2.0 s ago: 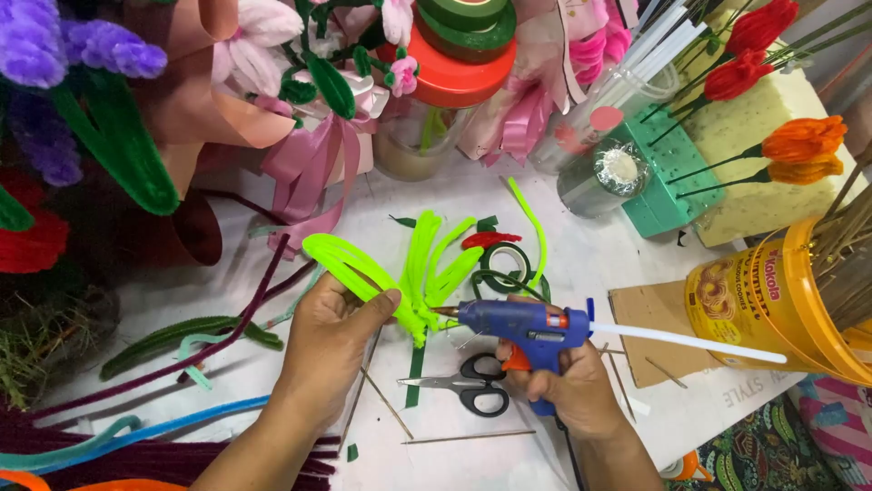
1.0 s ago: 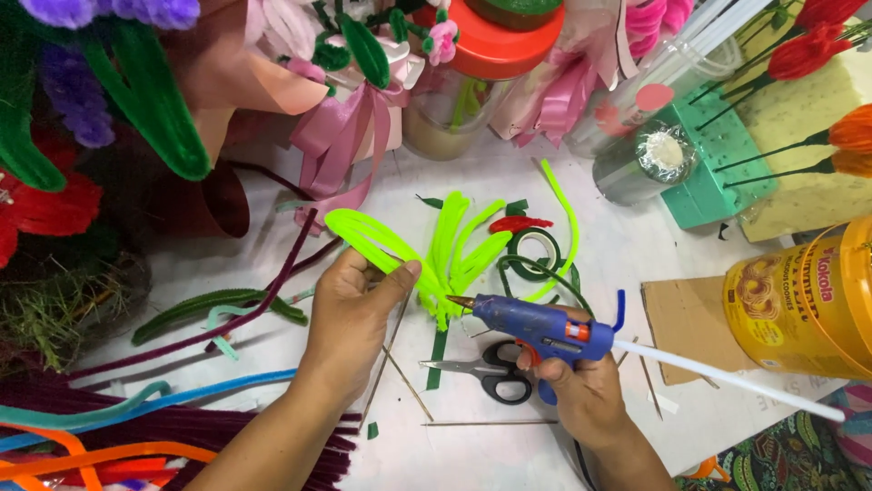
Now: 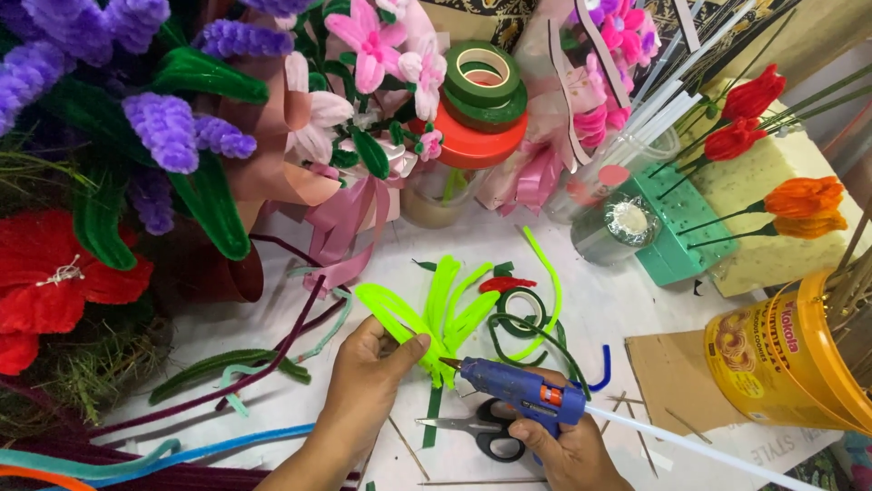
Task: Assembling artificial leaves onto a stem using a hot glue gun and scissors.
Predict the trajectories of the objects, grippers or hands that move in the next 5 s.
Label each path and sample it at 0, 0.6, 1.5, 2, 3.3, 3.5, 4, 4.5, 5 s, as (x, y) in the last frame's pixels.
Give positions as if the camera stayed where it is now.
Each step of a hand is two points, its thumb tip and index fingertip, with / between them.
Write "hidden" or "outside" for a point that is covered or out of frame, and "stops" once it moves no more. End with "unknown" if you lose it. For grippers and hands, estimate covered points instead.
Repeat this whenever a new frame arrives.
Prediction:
blue hot glue gun: (527, 393) (641, 345) (668, 352) stops
lime green pipe-cleaner leaf: (396, 318) (391, 315) (392, 364) (406, 374) (440, 411) (440, 404) (437, 399) stops
left hand: (428, 336)/(427, 320) (424, 337)/(424, 316) (413, 385)/(407, 359) (421, 401)/(431, 379) (436, 434)/(450, 445) (434, 426)/(448, 448) (433, 425)/(449, 441) (431, 419)/(440, 446) (430, 417)/(432, 448)
right hand: (515, 420)/(521, 375) (651, 360)/(622, 353) (667, 371)/(674, 392) (502, 391)/(486, 366) (443, 415)/(429, 402) (439, 410)/(426, 400) (434, 388)/(441, 391) (439, 369)/(450, 399) (438, 372)/(431, 367)

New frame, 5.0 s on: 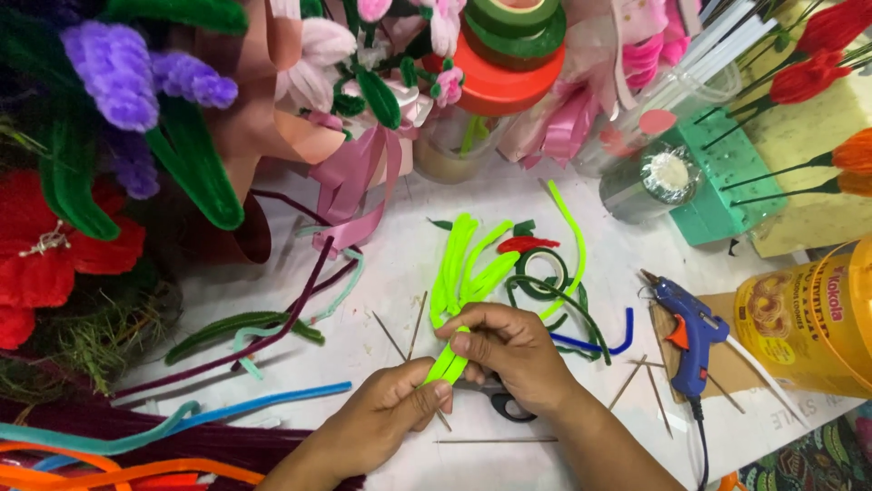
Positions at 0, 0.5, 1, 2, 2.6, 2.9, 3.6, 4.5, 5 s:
lime green pipe-cleaner leaf: (451, 360) (456, 372) (431, 351) (401, 345) (428, 358) (426, 348) (433, 354) (444, 358) (448, 362)
left hand: (445, 384)/(447, 413) (448, 398)/(447, 425) (431, 368)/(439, 358) (414, 347)/(404, 357) (406, 339)/(418, 337) (400, 335)/(407, 328) (421, 352)/(426, 366) (416, 361)/(418, 355) (424, 364)/(423, 369)
right hand: (453, 340)/(446, 333) (458, 335)/(471, 360) (443, 362)/(451, 351) (424, 377)/(438, 381) (450, 377)/(478, 397) (436, 369)/(432, 339) (457, 360)/(460, 360) (473, 361)/(475, 359) (477, 361)/(480, 362)

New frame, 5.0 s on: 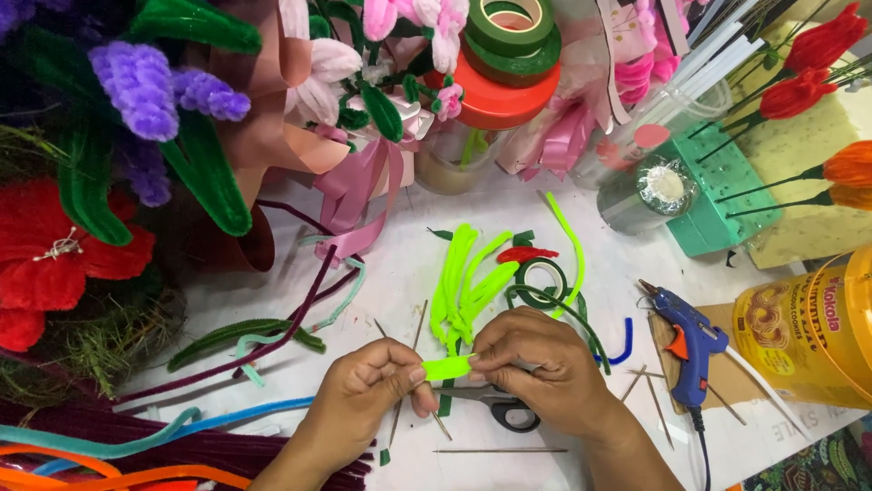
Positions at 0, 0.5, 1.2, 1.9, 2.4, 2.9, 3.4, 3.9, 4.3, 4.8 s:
lime green pipe-cleaner leaf: (447, 368) (460, 374) (458, 420) (458, 385) (458, 397) (455, 403) (457, 403) (459, 421) (457, 425) (430, 295)
left hand: (422, 370)/(422, 376) (422, 383)/(427, 387) (430, 412)/(433, 420) (432, 397)/(426, 387) (429, 396)/(434, 401) (431, 408)/(438, 396) (422, 403)/(421, 400) (415, 411)/(415, 409) (403, 412)/(405, 405) (426, 393)/(438, 342)
right hand: (475, 367)/(478, 367) (468, 388)/(464, 360) (476, 421)/(481, 439) (469, 392)/(468, 405) (458, 408)/(474, 419) (460, 418)/(460, 423) (486, 409)/(486, 419) (510, 422)/(510, 439) (521, 434)/(510, 444) (445, 361)/(434, 356)

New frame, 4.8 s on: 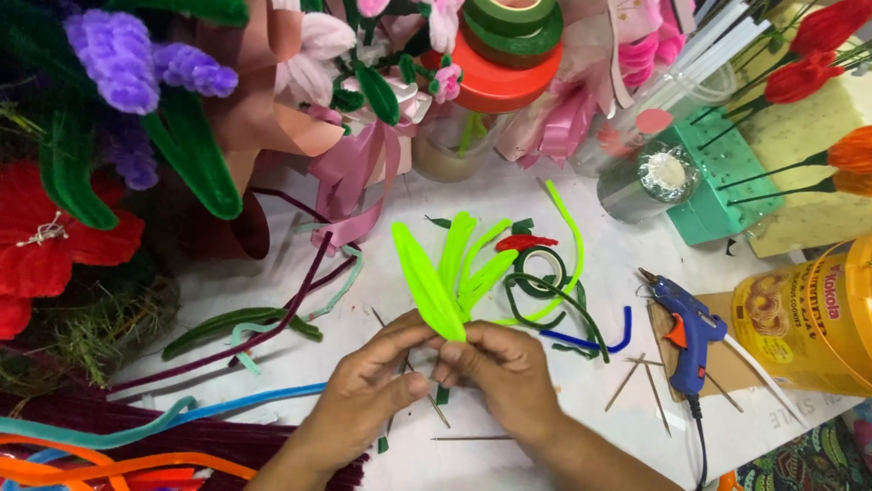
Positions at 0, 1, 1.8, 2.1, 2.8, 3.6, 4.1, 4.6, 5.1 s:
lime green pipe-cleaner leaf: (429, 284) (472, 357) (386, 297) (394, 303) (392, 301) (383, 325) (427, 362) (403, 356) (365, 307)
lime green pipe-cleaner leaf: (477, 250) (477, 250) (477, 250) (477, 250) (508, 242) (477, 313) (479, 335) (477, 359) (424, 306)
left hand: (426, 382)/(438, 331) (453, 403)/(452, 409) (405, 344)/(415, 337) (410, 347)/(417, 345) (410, 344)/(419, 347) (444, 389)/(429, 337) (453, 412)/(456, 375) (435, 415)/(429, 413) (410, 345)/(415, 355)
right hand: (445, 351)/(434, 346) (474, 331)/(457, 342) (508, 282)/(521, 257) (471, 291)/(471, 259) (497, 290)/(522, 255) (449, 356)/(451, 331) (472, 327)/(467, 328) (480, 341)/(466, 323) (518, 271)/(520, 242)

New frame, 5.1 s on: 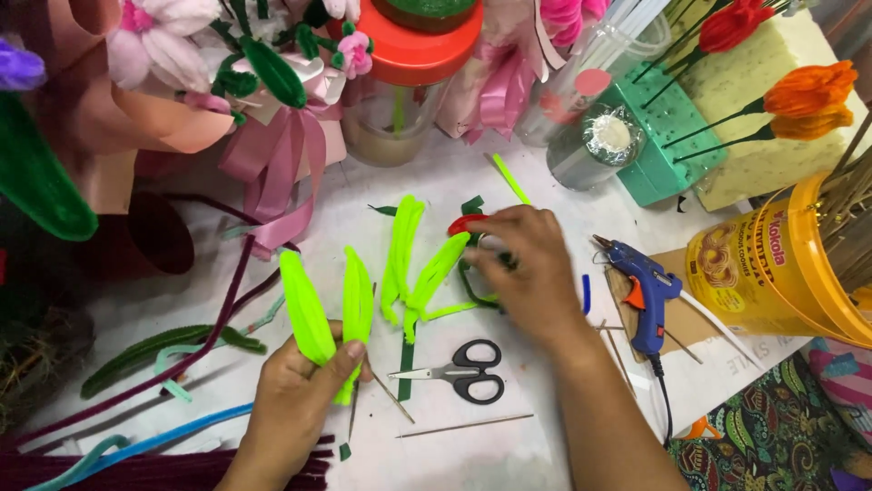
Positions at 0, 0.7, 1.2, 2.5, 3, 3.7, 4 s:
lime green pipe-cleaner leaf: (307, 311) (336, 320) (287, 324) (290, 301) (303, 323) (266, 330) (273, 325)
lime green pipe-cleaner leaf: (402, 243) (410, 224) (359, 306) (370, 305) stops
left hand: (360, 345)/(368, 355) (384, 372)/(374, 365) (363, 363)/(363, 348) (320, 340)/(331, 330) (355, 354)/(363, 336) (313, 329)/(320, 322) (306, 328)/(315, 328)
right hand: (467, 254)/(466, 224) (430, 281)/(418, 270) (364, 389)/(374, 371) (459, 262)/(459, 241) (378, 386)/(379, 332) (437, 390)/(441, 373) (677, 314)/(701, 308)

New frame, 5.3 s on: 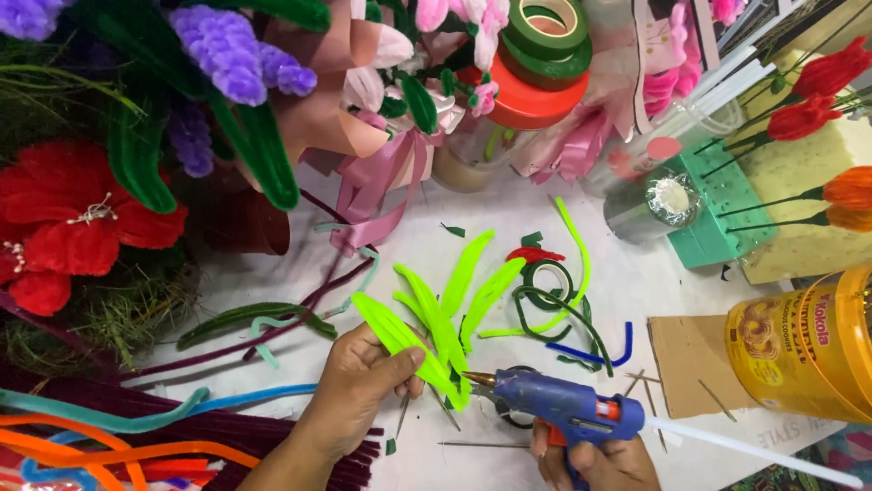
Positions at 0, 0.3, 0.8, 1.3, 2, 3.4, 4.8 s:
blue hot glue gun: (565, 406) (549, 408) (541, 405) (544, 407) (547, 401) (533, 398) (567, 397)
right hand: (576, 443)/(535, 441) (550, 431)/(536, 420) (534, 425)/(539, 402) (536, 424)/(537, 408) (541, 424)/(523, 413) (517, 420)/(520, 402) (563, 422)/(543, 385)

